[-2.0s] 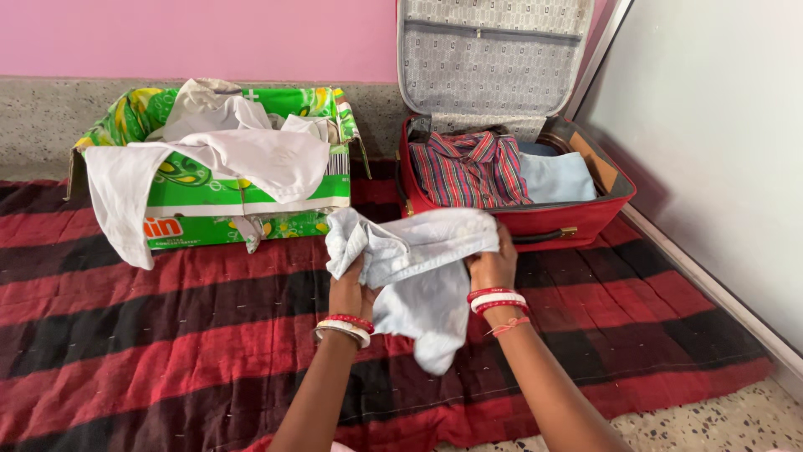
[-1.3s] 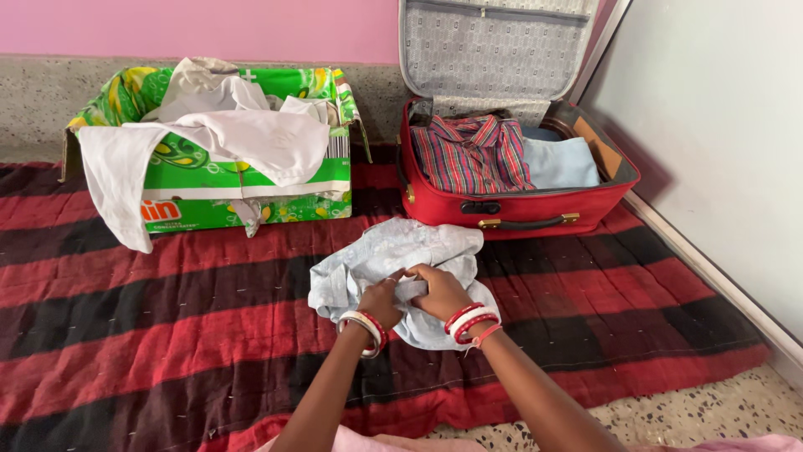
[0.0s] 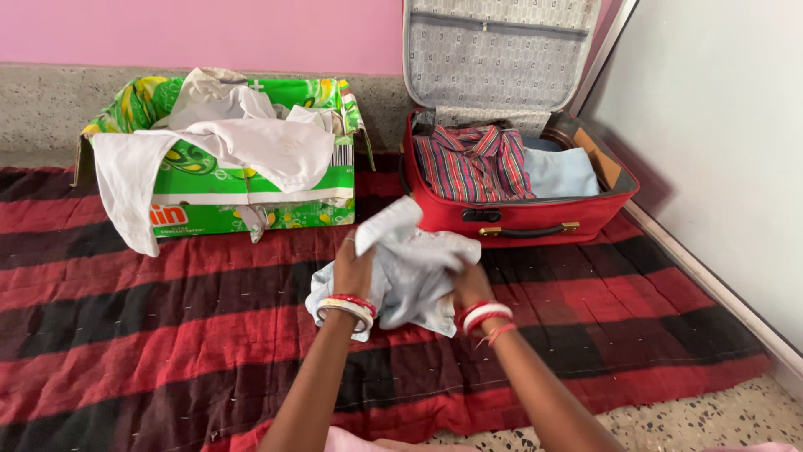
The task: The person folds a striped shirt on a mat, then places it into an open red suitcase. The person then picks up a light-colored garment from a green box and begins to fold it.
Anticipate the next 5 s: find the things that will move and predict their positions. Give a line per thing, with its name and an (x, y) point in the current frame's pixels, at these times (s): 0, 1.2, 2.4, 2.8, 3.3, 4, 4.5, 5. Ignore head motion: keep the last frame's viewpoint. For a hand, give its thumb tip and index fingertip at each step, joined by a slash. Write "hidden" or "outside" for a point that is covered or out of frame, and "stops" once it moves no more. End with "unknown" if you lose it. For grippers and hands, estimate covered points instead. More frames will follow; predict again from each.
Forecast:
light blue patterned shirt: (399, 270) (403, 308) (405, 318) (403, 317) (408, 322) (392, 309) (393, 308) (401, 293)
left hand: (372, 243)/(367, 230) (367, 338)/(383, 324) (363, 275)/(354, 258) (370, 275)/(349, 254) (349, 268)/(339, 254) (376, 312)/(361, 300) (374, 328)/(367, 309) (354, 292)/(355, 284)
right hand: (445, 267)/(449, 257) (441, 321)/(435, 308) (440, 259)/(438, 258) (433, 277)/(448, 260) (449, 280)/(452, 272) (460, 293)/(459, 277) (455, 316)/(472, 329) (489, 257)/(495, 258)

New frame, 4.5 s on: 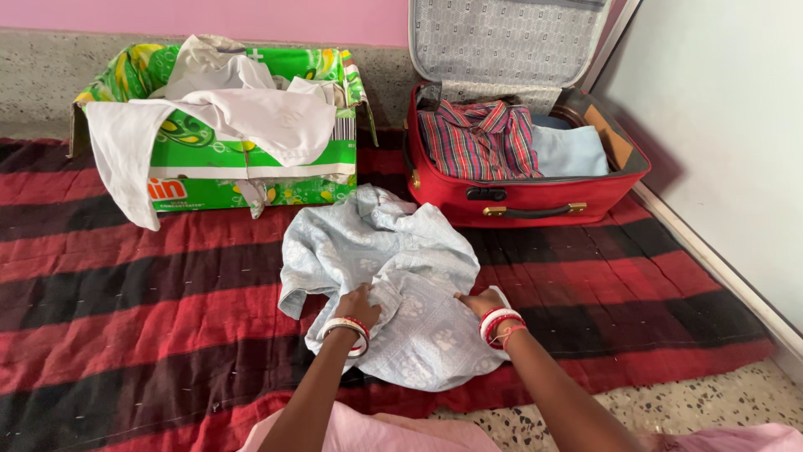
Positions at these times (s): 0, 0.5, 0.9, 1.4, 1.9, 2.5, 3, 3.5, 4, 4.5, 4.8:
light blue patterned shirt: (395, 286) (404, 271) (397, 269) (399, 271) (394, 271) stops
left hand: (375, 306)/(370, 287) (356, 269)/(357, 261) (356, 288)/(353, 278) (357, 314)/(348, 306) (360, 284)/(331, 280) (338, 255)/(339, 250) (381, 281)/(367, 259) (376, 316)/(360, 296) (343, 288)/(328, 259) (400, 328)/(390, 300) (385, 333)/(377, 301)
right hand: (457, 296)/(474, 309) (495, 238)/(501, 239) (477, 265)/(483, 254) (444, 322)/(428, 301) (467, 276)/(482, 247) (468, 247)/(470, 242) (452, 271)/(452, 253) (467, 272)/(469, 275) (472, 265)/(469, 264) (472, 294)/(483, 283) (498, 279)/(513, 253)

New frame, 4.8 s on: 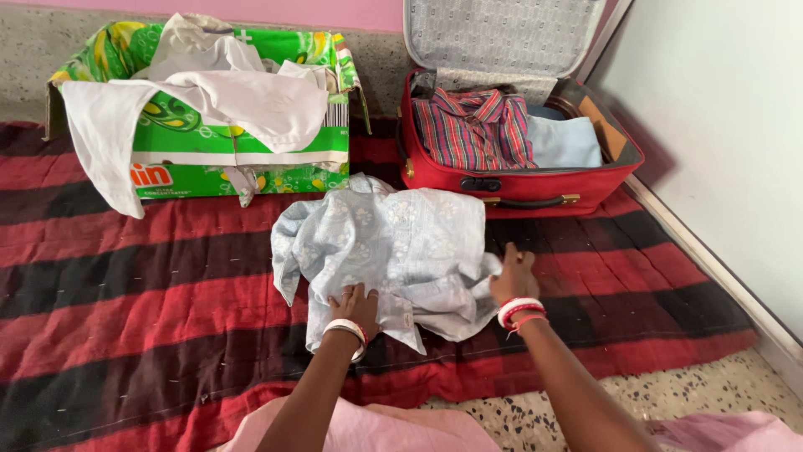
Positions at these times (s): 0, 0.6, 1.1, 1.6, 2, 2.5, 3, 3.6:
left hand: (380, 328)/(372, 295) (392, 300)/(392, 303) (397, 312)/(394, 306) (404, 308)/(393, 307) (409, 262)/(409, 271) (414, 255)/(408, 274) (412, 255)/(407, 265) (420, 260)/(414, 257)
right hand: (494, 274)/(509, 248) (437, 302)/(424, 292) (433, 313)/(423, 294) (419, 318)/(415, 308) (416, 272)/(419, 262) (422, 267)/(423, 262) (420, 271)/(420, 269) (421, 266)/(415, 259)

